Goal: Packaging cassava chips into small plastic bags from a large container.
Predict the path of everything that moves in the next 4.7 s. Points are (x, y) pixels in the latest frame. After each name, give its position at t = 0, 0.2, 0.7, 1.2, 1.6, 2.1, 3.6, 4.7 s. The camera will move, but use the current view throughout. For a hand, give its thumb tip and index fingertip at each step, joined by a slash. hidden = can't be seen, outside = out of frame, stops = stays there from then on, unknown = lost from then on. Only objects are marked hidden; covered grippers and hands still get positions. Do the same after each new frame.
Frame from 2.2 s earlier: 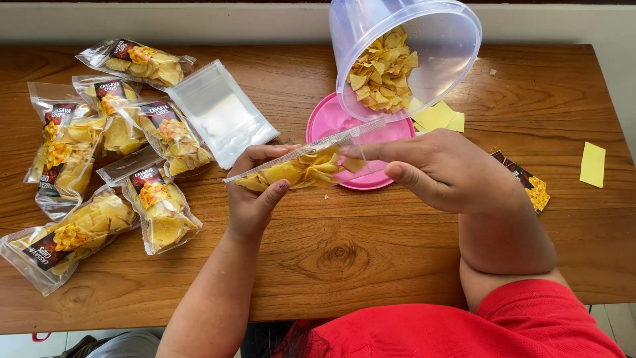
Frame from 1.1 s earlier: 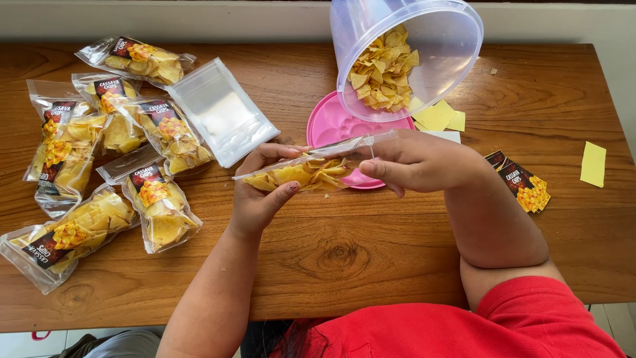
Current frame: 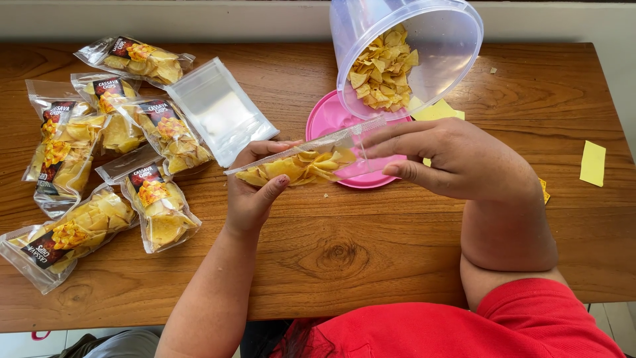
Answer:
clear zip bag partly filled with chips: (303, 161) (303, 161) (304, 160) (301, 157) (304, 152) (307, 160) (314, 141) (309, 131)
left hand: (287, 176)/(284, 150) (289, 176)/(286, 149) (289, 174)/(283, 149) (283, 167)/(277, 143) (280, 158)/(279, 139) (286, 159)/(286, 140) (291, 174)/(284, 142) (293, 166)/(286, 135)
right hand: (389, 167)/(362, 159) (382, 170)/(359, 157) (372, 169)/(341, 157) (367, 168)/(338, 156) (366, 161)/(355, 158) (355, 181)/(341, 174) (412, 101)/(402, 92) (387, 76)/(384, 57)

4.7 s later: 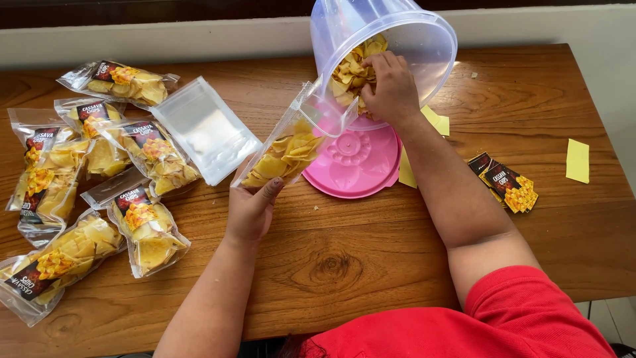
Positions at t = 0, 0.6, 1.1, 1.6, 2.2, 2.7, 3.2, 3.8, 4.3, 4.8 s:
right hand: (370, 85)/(366, 66) (365, 66)/(367, 59) (366, 85)/(359, 62) (366, 76)/(362, 60) (375, 64)/(377, 50) (376, 70)/(375, 62) (365, 99)/(361, 90) (364, 98)/(358, 83) (355, 92)/(353, 80) (386, 60)/(387, 53)

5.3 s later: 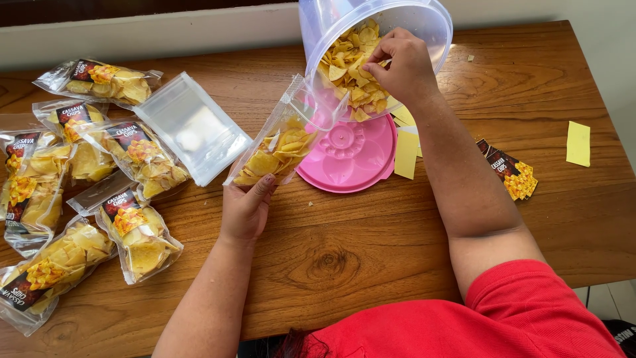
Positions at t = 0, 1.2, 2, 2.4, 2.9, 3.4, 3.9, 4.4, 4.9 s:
clear zip bag partly filled with chips: (285, 138) (287, 140) (287, 139) (287, 138) (293, 144) (299, 157) (296, 159) (293, 160) (290, 163)
small pinch of yellow cassava chips: hidden hidden (348, 60) (358, 59) (363, 69) (359, 114) (358, 118) hidden hidden
left hand: (271, 177)/(265, 150) (271, 177)/(265, 150) (271, 176)/(265, 147) (272, 177)/(264, 147) (280, 176)/(270, 150) (290, 186)/(284, 156) (288, 184)/(279, 146) (286, 189)/(280, 143) (280, 194)/(280, 151)
right hand: (363, 66)/(372, 64) (359, 69)/(367, 62) (352, 69)/(345, 58) (352, 69)/(357, 51) (363, 83)/(362, 59) (338, 130)/(333, 118) (331, 128)/(337, 125) (326, 142)/(326, 138) (321, 142)/(324, 138)

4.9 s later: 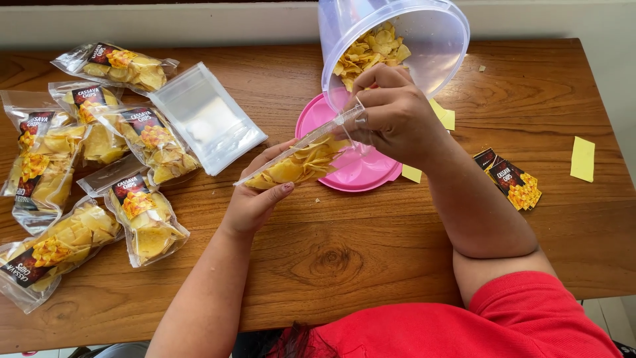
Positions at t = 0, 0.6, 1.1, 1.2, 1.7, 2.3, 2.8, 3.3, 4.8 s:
clear zip bag partly filled with chips: (304, 156) (309, 160) (307, 156) (307, 158) (311, 165) (304, 158) (304, 156) (303, 189) (322, 270)
left hand: (292, 186)/(294, 144) (296, 188)/(295, 142) (289, 184)/(290, 137) (294, 185)/(295, 137) (298, 190)/(298, 145) (291, 182)/(289, 137) (290, 176)/(285, 147) (203, 215)/(283, 179) (344, 272)/(339, 244)
right hand: (338, 136)/(341, 133) (342, 136)/(339, 141) (380, 129)/(344, 130) (371, 138)/(333, 148) (345, 171)/(312, 162) (352, 166)/(332, 156) (334, 157)/(323, 153) (334, 201)/(321, 185) (340, 330)/(343, 284)

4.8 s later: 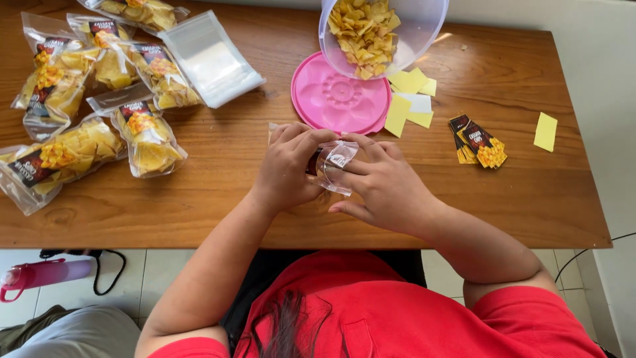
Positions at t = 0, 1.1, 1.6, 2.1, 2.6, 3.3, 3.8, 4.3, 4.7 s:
clear zip bag partly filled with chips: (316, 161) (312, 175) (332, 151) (297, 72) (297, 73) (295, 83) (306, 105) (300, 119) (298, 121)
handful of yellow cassava chips: hidden hidden hidden hidden hidden outside (382, 7) (333, 68) (325, 77)
left hand: (334, 172)/(334, 137) (356, 185)/(361, 173) (356, 165)/(354, 143) (318, 78)/(297, 40) (313, 83)/(298, 51) (305, 85)/(306, 58) (312, 103)/(326, 81) (307, 97)/(329, 98) (310, 99)/(330, 96)
right hand: (325, 211)/(332, 176) (333, 219)/(350, 209) (335, 193)/(348, 181) (397, 35)/(389, 4) (356, 22)/(361, 1) outside (383, 20)/outside (333, 79)/(327, 68) (325, 85)/(329, 65)

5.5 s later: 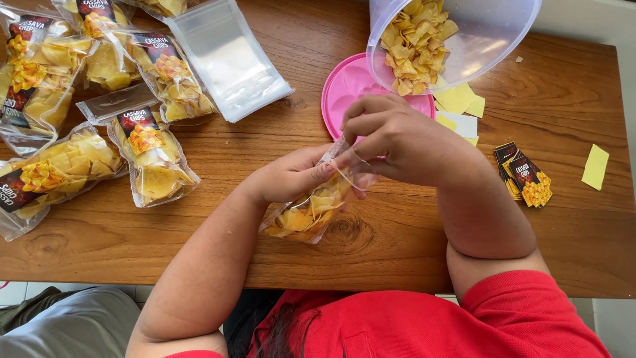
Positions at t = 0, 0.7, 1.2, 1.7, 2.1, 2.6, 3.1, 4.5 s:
clear zip bag partly filled with chips: (316, 200) (318, 203) (320, 195) (316, 201) (313, 201) (334, 185) (331, 186) (327, 189)
left hand: (336, 166)/(369, 167) (335, 172)/(365, 168) (329, 165)/(361, 149) (334, 168)/(362, 168) (335, 166)/(367, 146) (337, 154)/(365, 142) (333, 149)/(363, 139) (330, 147)/(361, 143)
right hand: (344, 168)/(331, 171) (348, 180)/(341, 195) (341, 155)/(349, 161) (345, 175)/(328, 177) (359, 202)/(323, 199) (414, 90)/(400, 92) (379, 31)/(396, 18) (421, 2)/outside

